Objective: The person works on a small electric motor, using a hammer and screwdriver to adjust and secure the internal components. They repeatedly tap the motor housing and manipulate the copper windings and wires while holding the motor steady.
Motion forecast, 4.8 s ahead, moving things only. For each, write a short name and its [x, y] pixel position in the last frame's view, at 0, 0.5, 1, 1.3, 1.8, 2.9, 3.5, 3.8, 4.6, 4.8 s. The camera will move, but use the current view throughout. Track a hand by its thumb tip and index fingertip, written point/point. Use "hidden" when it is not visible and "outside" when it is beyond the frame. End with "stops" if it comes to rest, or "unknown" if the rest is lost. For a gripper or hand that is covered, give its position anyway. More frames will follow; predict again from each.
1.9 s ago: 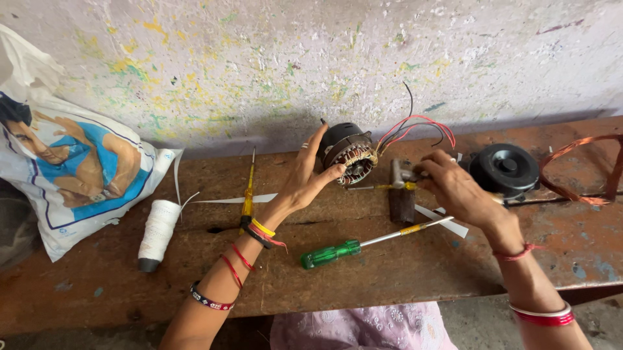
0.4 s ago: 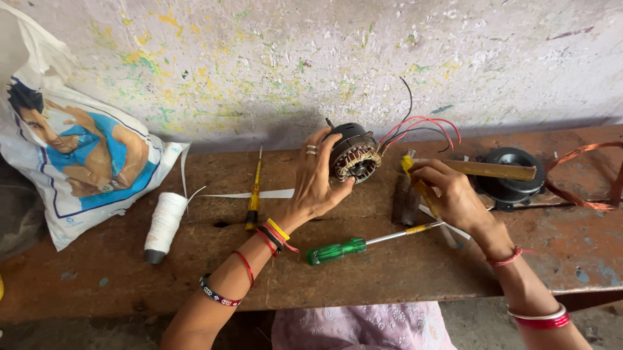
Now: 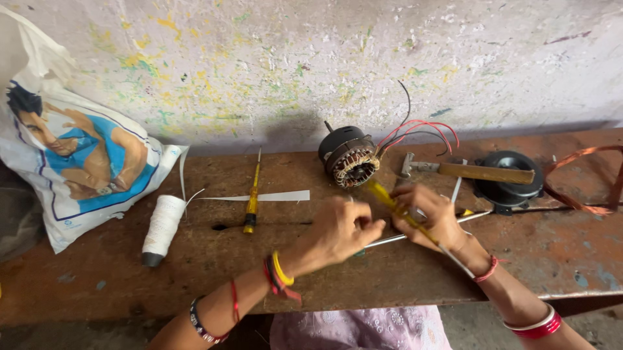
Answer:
black electric motor with copper windings: [349, 157] [349, 157] [349, 157] [349, 157] [349, 157] [351, 156] [349, 157] [352, 158] [359, 155] [361, 153]
yellow-handled screwdriver: [414, 223] [394, 226] [410, 236] [400, 197] [396, 212] [410, 212] stops
left hand: [376, 225]/[362, 230] [385, 221]/[396, 240] [391, 228]/[395, 248] [335, 178]/[330, 182] [324, 168]/[316, 171] [355, 182]/[325, 149] [359, 185]/[317, 140] [348, 192]/[350, 138] [362, 175]/[350, 134] [362, 173]/[345, 127]
right hand: [398, 216]/[400, 204] [384, 221]/[379, 210] [388, 222]/[390, 211] [402, 207]/[414, 200] [402, 213]/[410, 192] [367, 178]/[370, 164] [366, 181]/[367, 165] [381, 177]/[388, 165] [387, 168]/[389, 146] [378, 164]/[379, 140]

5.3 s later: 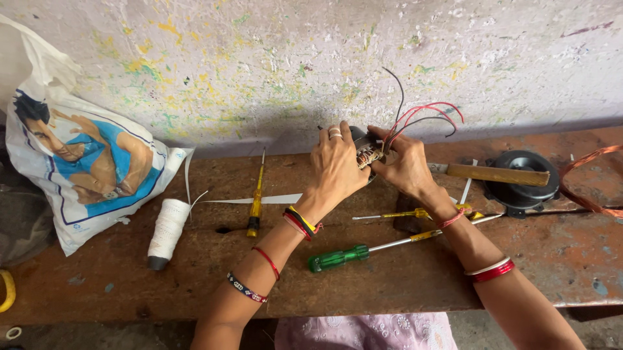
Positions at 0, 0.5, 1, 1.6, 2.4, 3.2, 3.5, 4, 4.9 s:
right hand: [376, 160]/[372, 126] [373, 160]/[370, 128] [381, 176]/[376, 136] [378, 172]/[378, 151] [380, 170]/[375, 151] [375, 176]/[375, 161] [374, 177]/[370, 156] [382, 173]/[379, 151] [372, 193]/[371, 185]

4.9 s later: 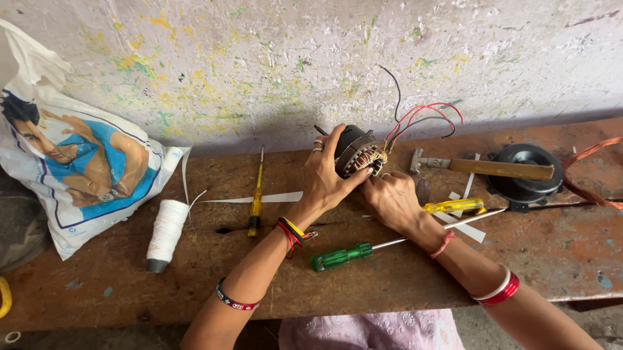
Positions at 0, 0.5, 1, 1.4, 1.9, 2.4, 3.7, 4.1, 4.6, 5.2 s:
long green-handled screwdriver: [391, 243] [391, 243] [391, 243] [391, 243] [391, 243] [403, 239] [443, 224] [448, 214] stops
left hand: [370, 170]/[342, 124] [368, 168]/[344, 123] [367, 170]/[341, 125] [345, 162]/[341, 126] [311, 139]/[307, 142] [411, 245]/[398, 230] [422, 232]/[428, 225] [361, 158]/[355, 135] [357, 153]/[350, 129] [357, 154]/[352, 132]
right hand: [374, 191]/[373, 183] [357, 194]/[371, 188] [400, 155]/[410, 163] [407, 158]/[402, 150] [421, 150]/[426, 148] [426, 150]/[424, 142] [448, 230]/[443, 216] [464, 221]/[460, 210] [463, 222]/[460, 211] [455, 223]/[456, 211]

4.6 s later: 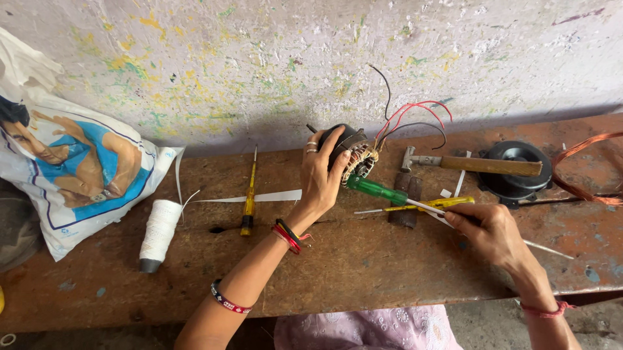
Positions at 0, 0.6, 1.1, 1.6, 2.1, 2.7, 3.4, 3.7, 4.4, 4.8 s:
yellow-handled screwdriver: [417, 206] [417, 206] [415, 207] [426, 186] [399, 222] [389, 226] stops
long green-handled screwdriver: [436, 210] [435, 210] [395, 225] stops
hammer with wooden handle: [472, 164] [472, 164] [472, 164] [472, 164] [472, 164] [472, 164] [472, 164] [468, 166] [432, 204] [421, 200]
left hand: [347, 151]/[340, 128] [347, 152]/[342, 131] [348, 154]/[345, 132] [350, 167]/[348, 172] [390, 233]/[384, 234] [382, 222]/[374, 218] [372, 217]/[376, 204] stops
right hand: [451, 218]/[449, 207] [444, 219]/[445, 208] [417, 213]/[414, 202] [430, 192]/[423, 183] [399, 231]/[401, 221] [401, 239]/[392, 227] [401, 231]/[390, 222] [436, 172]/[440, 148] [417, 197]/[410, 180] [405, 191]/[400, 171]

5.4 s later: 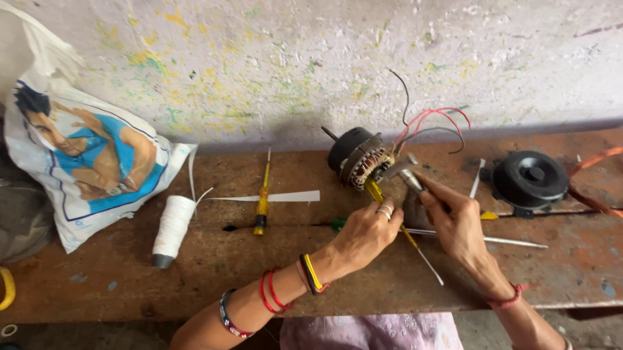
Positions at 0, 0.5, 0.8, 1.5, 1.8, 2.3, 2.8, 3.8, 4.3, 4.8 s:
hammer with wooden handle: [440, 204] [440, 205] [439, 208] [439, 211] [440, 212] [442, 211] [439, 207] [450, 210] stops
left hand: [387, 225]/[394, 209] [388, 224]/[397, 207] [391, 223]/[398, 210] [391, 226]/[398, 212] [397, 237]/[399, 229] [414, 250]/[413, 238] [415, 248]/[413, 238] [414, 252]/[412, 240] [410, 251]/[406, 242] [411, 254]/[409, 245]
right hand: [425, 192]/[421, 172] [426, 195]/[421, 169] [416, 202]/[411, 178] [414, 203]/[408, 181] [413, 205]/[409, 181] [416, 203]/[411, 180] [415, 200]/[410, 177] [423, 201]/[419, 179] stops

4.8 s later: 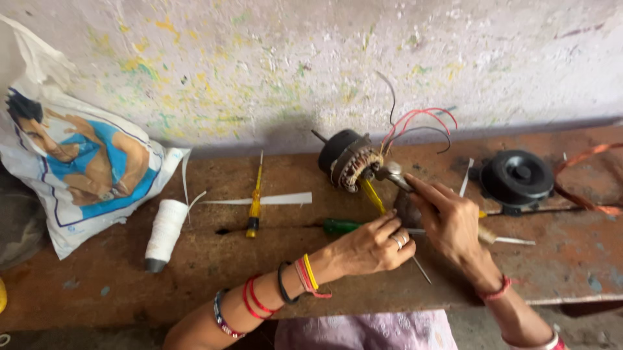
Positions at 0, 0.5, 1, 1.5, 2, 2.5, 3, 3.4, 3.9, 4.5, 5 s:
hammer with wooden handle: [439, 205] [435, 208] [432, 209] [431, 208] [427, 203] [427, 198] [430, 202] [431, 203] [432, 203] [431, 206] [430, 209]
right hand: [416, 196]/[411, 175] [414, 195]/[409, 173] [410, 199]/[406, 176] [402, 203]/[397, 182] [401, 201]/[395, 181] [402, 196]/[396, 176] [405, 197]/[400, 177] [405, 202]/[399, 183] [404, 201]/[397, 181] [404, 199]/[397, 177] [406, 200]/[401, 178]

